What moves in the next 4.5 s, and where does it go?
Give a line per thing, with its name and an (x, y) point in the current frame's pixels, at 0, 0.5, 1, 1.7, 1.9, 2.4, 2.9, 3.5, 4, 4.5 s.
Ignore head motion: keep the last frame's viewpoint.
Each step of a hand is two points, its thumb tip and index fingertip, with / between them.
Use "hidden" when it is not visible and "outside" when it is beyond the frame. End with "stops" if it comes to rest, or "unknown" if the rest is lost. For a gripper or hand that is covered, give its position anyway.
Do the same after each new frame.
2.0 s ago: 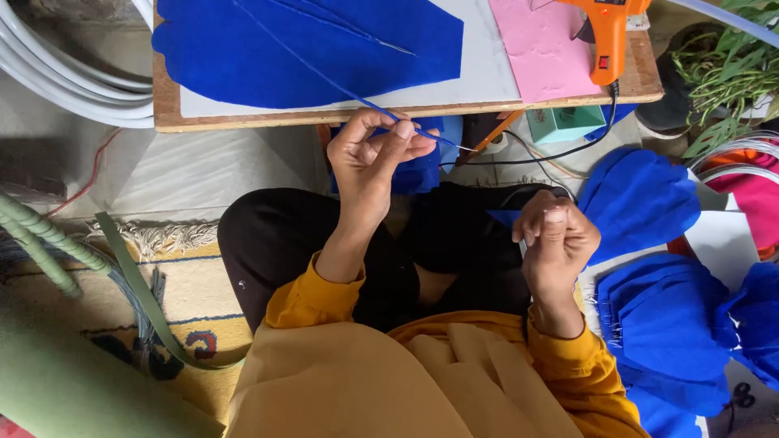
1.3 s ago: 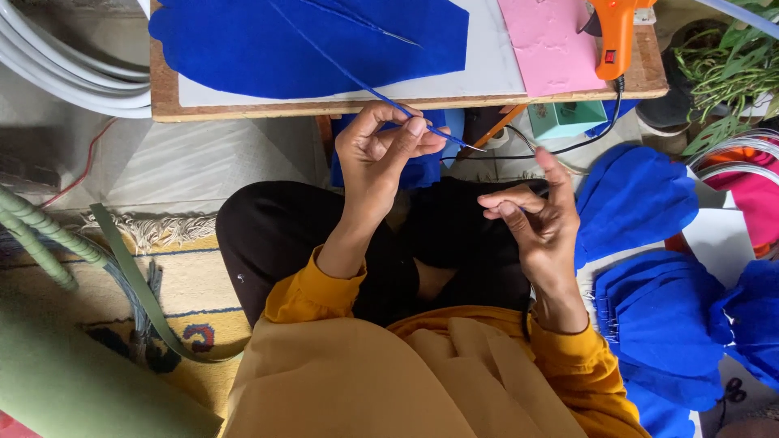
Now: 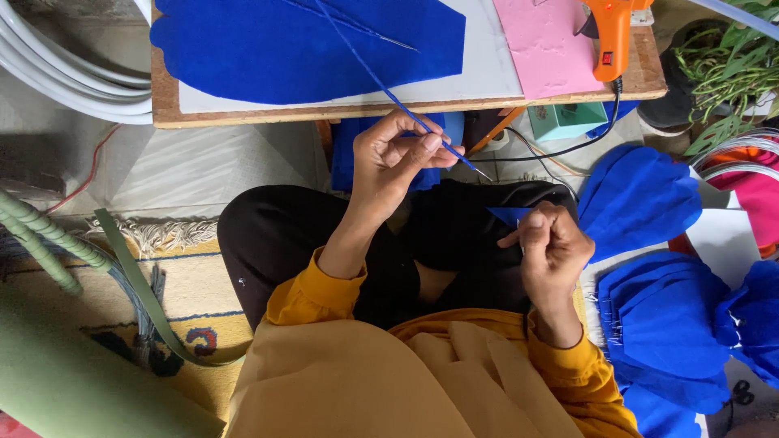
blue-wrapped wire stem: (387, 92) (391, 90) (411, 88) (409, 95) (388, 101) (330, 104) outside outside outside hidden
partly blue-wrapped thin wire: hidden hidden hidden hidden hidden hidden hidden hidden (445, 20) (451, 114)
left hand: (441, 137)/(441, 134) (444, 142)/(444, 140) (469, 162)/(471, 159) (446, 136)/(458, 133) (415, 115)/(436, 138) (294, 82)/(347, 92) (314, 68)/(307, 58) (308, 69)/(304, 59) (423, 130)/(427, 112) (443, 164)/(443, 148)
right hand: (540, 212)/(524, 238) (541, 206)/(524, 230) (482, 189)/(486, 179) (489, 199)/(490, 195) (492, 214)/(492, 210) (479, 171)/(480, 177) outside outside (438, 87)/(441, 72) (448, 128)/(453, 129)

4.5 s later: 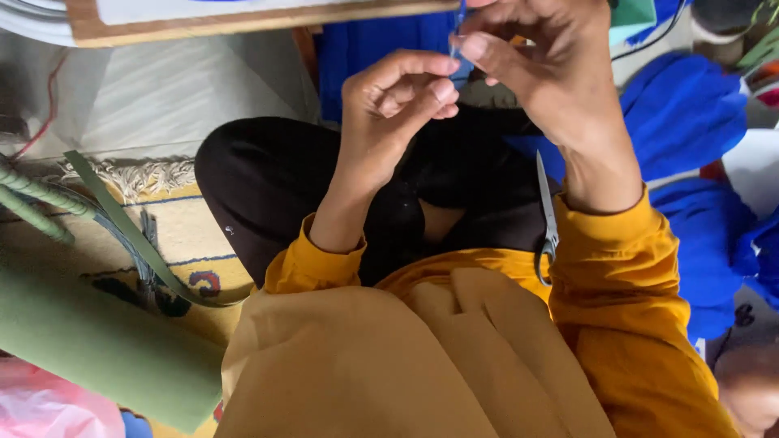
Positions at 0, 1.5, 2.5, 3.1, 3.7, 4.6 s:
partly blue-wrapped thin wire: (461, 15) (352, 11) hidden hidden hidden (371, 24)
black-handled scissors: (549, 225) (549, 225) (549, 225) (549, 225) (533, 238) (587, 273)
small blue fabric piece: (542, 155) (542, 155) (542, 155) (605, 168) (514, 161) (666, 141)
left hand: (449, 90)/(450, 67) (355, 36)/(344, 36) (312, 3)/(325, 25) (393, 121)/(393, 116) (467, 181)/(469, 159) (595, 171)/(611, 126)
right hand: (457, 37)/(464, 37) (572, 165)/(593, 128) (619, 182)/(621, 162) (613, 191)/(650, 178) (552, 229)/(556, 227) (590, 323)/(577, 267)

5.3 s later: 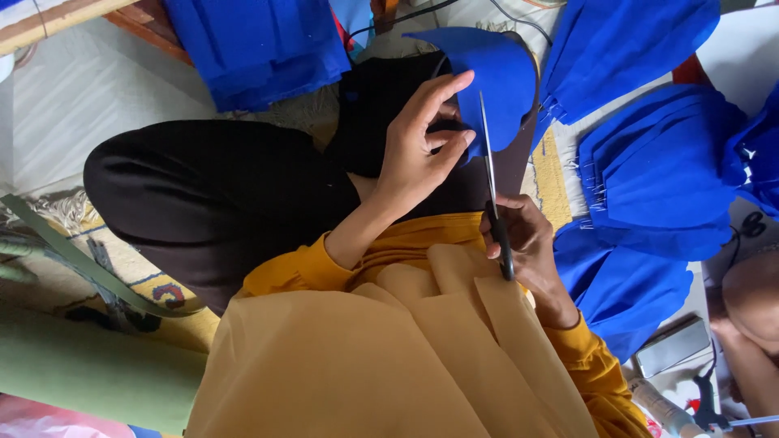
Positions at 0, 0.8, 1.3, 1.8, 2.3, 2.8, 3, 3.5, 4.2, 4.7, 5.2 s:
black-handled scissors: (493, 201) (495, 199) (496, 198) (501, 195) (509, 197) (494, 200) (502, 198) (506, 196) (504, 190) (492, 172) (498, 175)
small blue fabric piece: (497, 83) (504, 96) (510, 101) (518, 106) (530, 99) (514, 103) (518, 119) (526, 130) (523, 151) (525, 175) (544, 228)
narrow blue fabric strip: hidden hidden hidden hidden hidden hidden hidden hidden hidden (474, 150) (444, 139)
left hand: (471, 134)/(469, 80) (476, 140)/(472, 83) (480, 149)/(476, 81) (486, 163)/(488, 90) (493, 183)/(501, 110) (483, 128)/(482, 90) (493, 148)/(495, 112) (497, 163)/(504, 128) (489, 181)/(501, 150) (469, 182)/(477, 148) (439, 161)/(444, 111)
right hand: (491, 251)/(493, 201) (495, 245)/(492, 203) (488, 241)/(494, 200) (489, 235)/(496, 194) (490, 228)/(500, 193) (480, 239)/(487, 207) (485, 234)/(493, 200) (490, 228)/(497, 197) (490, 219)/(498, 194) (475, 207)/(485, 180) (481, 219)/(494, 173)

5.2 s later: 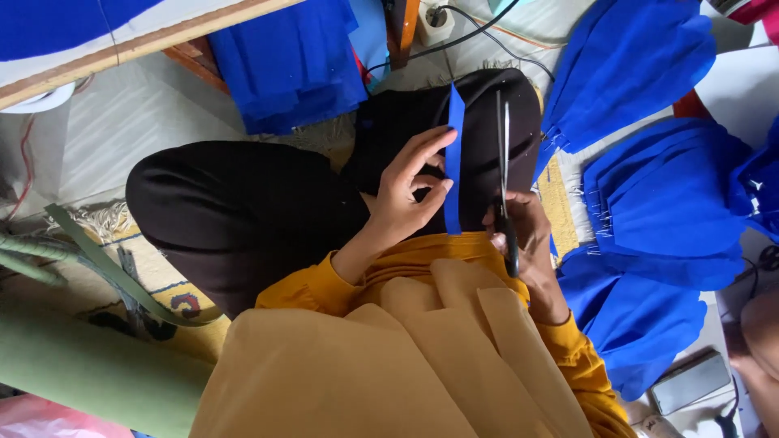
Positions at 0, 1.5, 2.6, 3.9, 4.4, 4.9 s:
black-handled scissors: (504, 195) (534, 164) (484, 194) (510, 175) (523, 119) (523, 119)
narrow blue fabric strip: (453, 158) (453, 140) (454, 152) (429, 130) (475, 167) (491, 169)
left hand: (448, 178)/(453, 133) (442, 141)/(451, 144) (447, 154)/(454, 150) (385, 82)/(390, 93) (418, 159)/(419, 163) (472, 203)/(479, 200)
right hand: (489, 236)/(500, 193) (500, 199)/(528, 165) (475, 234)/(481, 202) (498, 203)/(521, 180) (501, 164)/(502, 163) (496, 159)/(499, 169)

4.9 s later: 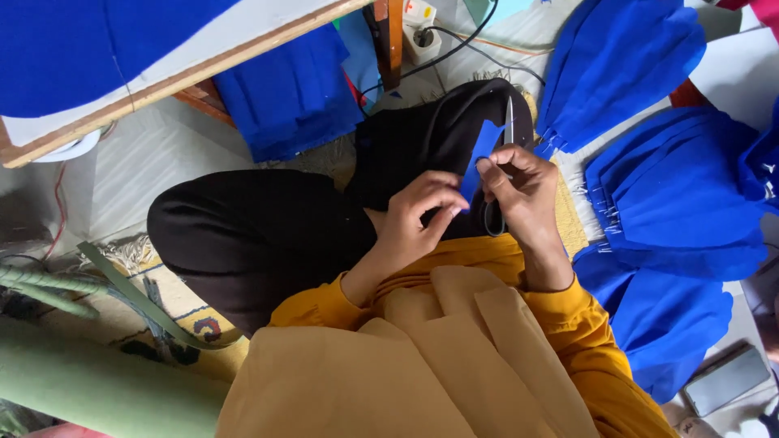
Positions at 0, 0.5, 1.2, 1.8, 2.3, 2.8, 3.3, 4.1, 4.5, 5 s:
black-handled scissors: (503, 176) (507, 181) (468, 206) (468, 202) (470, 200) (479, 195) (475, 195) (466, 206) (469, 204) (478, 199)
narrow blue fabric strip: (475, 173) (429, 127) (437, 133) (443, 133) (444, 132) (460, 144) (454, 138) (443, 141) (445, 141) (460, 155)
left hand: (460, 206)/(466, 203) (427, 144)/(429, 115) (432, 162)/(426, 101) (441, 168)/(429, 103) (442, 168)/(430, 105) (457, 189)/(454, 127) (452, 166)/(448, 116) (441, 146)/(435, 119) (444, 147)/(439, 120) (459, 165)/(457, 137)
right hand: (480, 163)/(484, 172) (491, 218)/(510, 192) (479, 277)/(470, 207) (466, 266)/(469, 207) (468, 259)/(472, 207) (470, 251)/(475, 197) (467, 254)/(476, 202) (467, 261)/(464, 205) (463, 259)/(467, 206) (470, 250)/(474, 205)

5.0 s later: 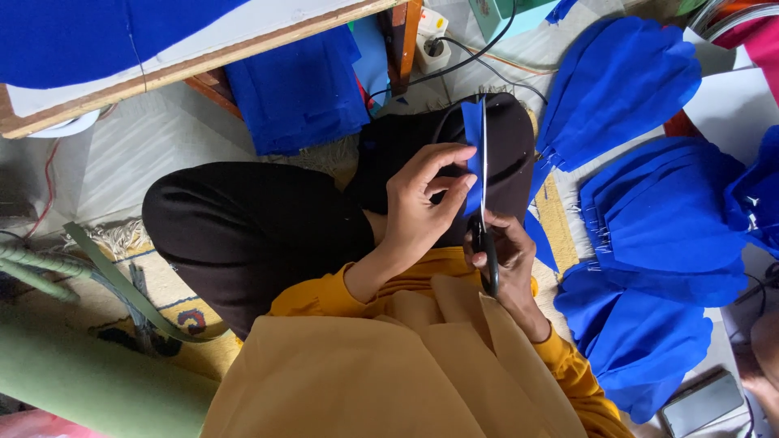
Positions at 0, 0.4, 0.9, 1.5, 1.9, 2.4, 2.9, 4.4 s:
partly blue-wrapped thin wire: (136, 49) (136, 49) (136, 49) (136, 49) (136, 49) (136, 49) (136, 49) (54, 15)
black-handled scissors: (483, 209) (485, 209) (493, 208) (494, 210) (493, 210) (527, 187) (500, 173) hidden
narrow blue fabric strip: (473, 164) (475, 168) (483, 177) (485, 184) (486, 185) (488, 185) (466, 212) hidden
left hand: (471, 174)/(472, 147) (474, 180)/(475, 142) (481, 194)/(486, 154) (483, 201)/(486, 151) (483, 202)/(489, 152) (484, 205)/(487, 154) (468, 218)/(472, 180) (38, 69)/(72, 109)
right hand: (473, 259)/(478, 215) (473, 257)/(482, 216) (478, 253)/(489, 212) (483, 260)/(489, 215) (482, 254)/(491, 213) (501, 212)/(523, 192) (484, 197)/(501, 181) outside

